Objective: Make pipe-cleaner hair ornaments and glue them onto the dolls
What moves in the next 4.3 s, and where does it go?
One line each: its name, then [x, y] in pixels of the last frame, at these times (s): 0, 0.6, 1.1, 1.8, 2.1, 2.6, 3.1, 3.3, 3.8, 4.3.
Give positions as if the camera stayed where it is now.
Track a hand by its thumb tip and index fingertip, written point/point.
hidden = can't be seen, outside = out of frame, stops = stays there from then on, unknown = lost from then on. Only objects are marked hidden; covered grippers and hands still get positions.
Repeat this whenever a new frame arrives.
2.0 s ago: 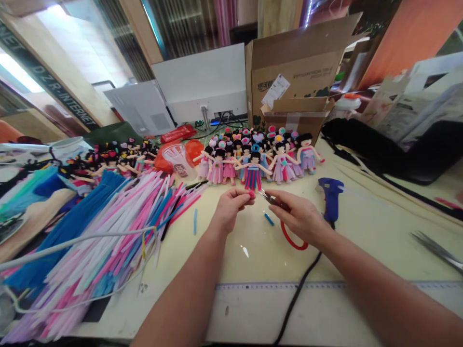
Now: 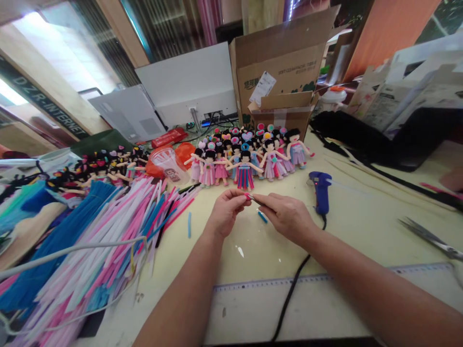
red-handled scissors: [261, 203] [263, 203] [263, 205] [264, 206] [263, 206] [274, 214] [272, 212] [275, 208] [266, 208] [275, 212]

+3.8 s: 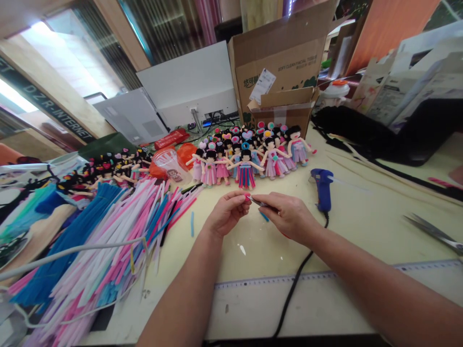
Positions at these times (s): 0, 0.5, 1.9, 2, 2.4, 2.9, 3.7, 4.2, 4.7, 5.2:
red-handled scissors: [266, 206] [276, 210] [410, 244] stops
small pink pipe-cleaner coil: [247, 197] [248, 196] [249, 199] [249, 198] [248, 193] [255, 189] [265, 193] [267, 200] [266, 206] [266, 206]
doll with blue and pink striped skirt: [245, 170] [245, 170] [245, 170] [245, 170] [245, 170] [245, 170] [245, 168] [236, 175] [235, 185] [227, 186]
left hand: [248, 198]/[247, 196] [247, 197]/[246, 195] [249, 199]/[246, 194] [249, 199]/[245, 194] [250, 196]/[245, 195] [249, 193]/[246, 196] [252, 171]/[244, 175] [242, 179]/[236, 178] [242, 191]/[236, 185] [235, 189]/[230, 178]
right hand: [261, 207]/[250, 198] [261, 207]/[251, 198] [271, 207]/[265, 203] [260, 203]/[256, 201] [252, 197]/[251, 199] [256, 192]/[261, 194] [269, 194]/[268, 197] [273, 201]/[268, 201] [277, 204]/[276, 207] [280, 222]/[283, 224]

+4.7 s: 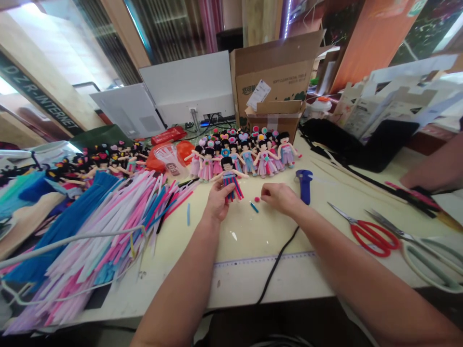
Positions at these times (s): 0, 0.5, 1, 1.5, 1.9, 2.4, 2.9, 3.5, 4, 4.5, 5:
doll with blue and pink striped skirt: [230, 179] [221, 180] [210, 176] [227, 182] [228, 183] [234, 187] stops
blue hot glue gun: [305, 182] [305, 182] [305, 182] [303, 181] [285, 161] [282, 173] [275, 178] stops
left hand: [236, 184]/[231, 179] [230, 181]/[226, 172] [216, 176]/[214, 169] [238, 184]/[236, 176] [238, 181]/[234, 182] [242, 184]/[240, 189] [248, 188]/[242, 189] stops
right hand: [265, 198]/[264, 200] [267, 213]/[270, 215] [241, 204]/[245, 211] [294, 187]/[300, 189] [274, 175]/[272, 171] [267, 180]/[270, 186] [261, 184]/[266, 187] stops

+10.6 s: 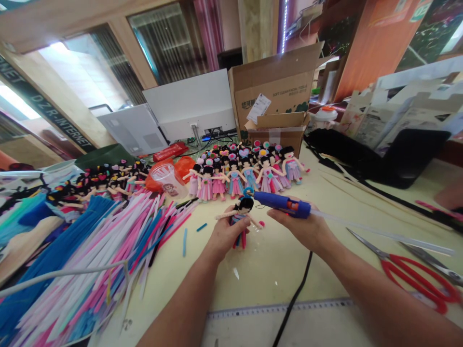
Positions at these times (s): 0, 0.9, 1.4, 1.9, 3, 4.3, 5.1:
right hand: [267, 211]/[270, 210] [266, 211]/[267, 209] [268, 211]/[269, 211] [268, 211]/[275, 215] [270, 208]/[279, 214] [268, 210]/[275, 213] [271, 207]/[280, 214]

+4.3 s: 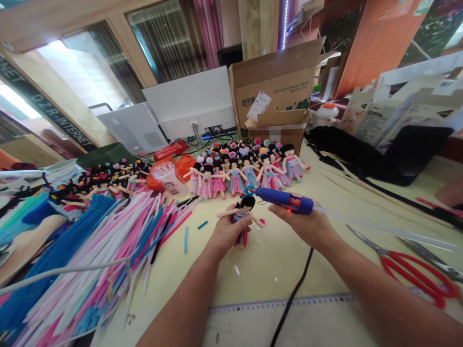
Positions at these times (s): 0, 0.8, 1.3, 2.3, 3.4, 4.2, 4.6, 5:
doll with blue and pink striped skirt: [241, 218] [240, 217] [239, 217] [240, 217] [239, 216] [240, 217] [238, 216] [229, 210]
blue hot glue gun: [287, 200] [289, 198] [289, 198] [289, 199] [290, 198] [288, 198] [292, 196] [316, 193]
left hand: [253, 216]/[248, 212] [253, 216]/[247, 212] [252, 215]/[246, 211] [253, 216]/[246, 213] [251, 214]/[244, 210] [253, 216]/[247, 212] [251, 214]/[245, 213] [239, 207]/[236, 208]
right hand: [268, 207]/[275, 211] [271, 205]/[280, 211] [271, 205]/[278, 210] [272, 205]/[278, 209] [271, 204]/[278, 209] [271, 205]/[276, 210] [274, 202]/[279, 208] [303, 196]/[306, 202]

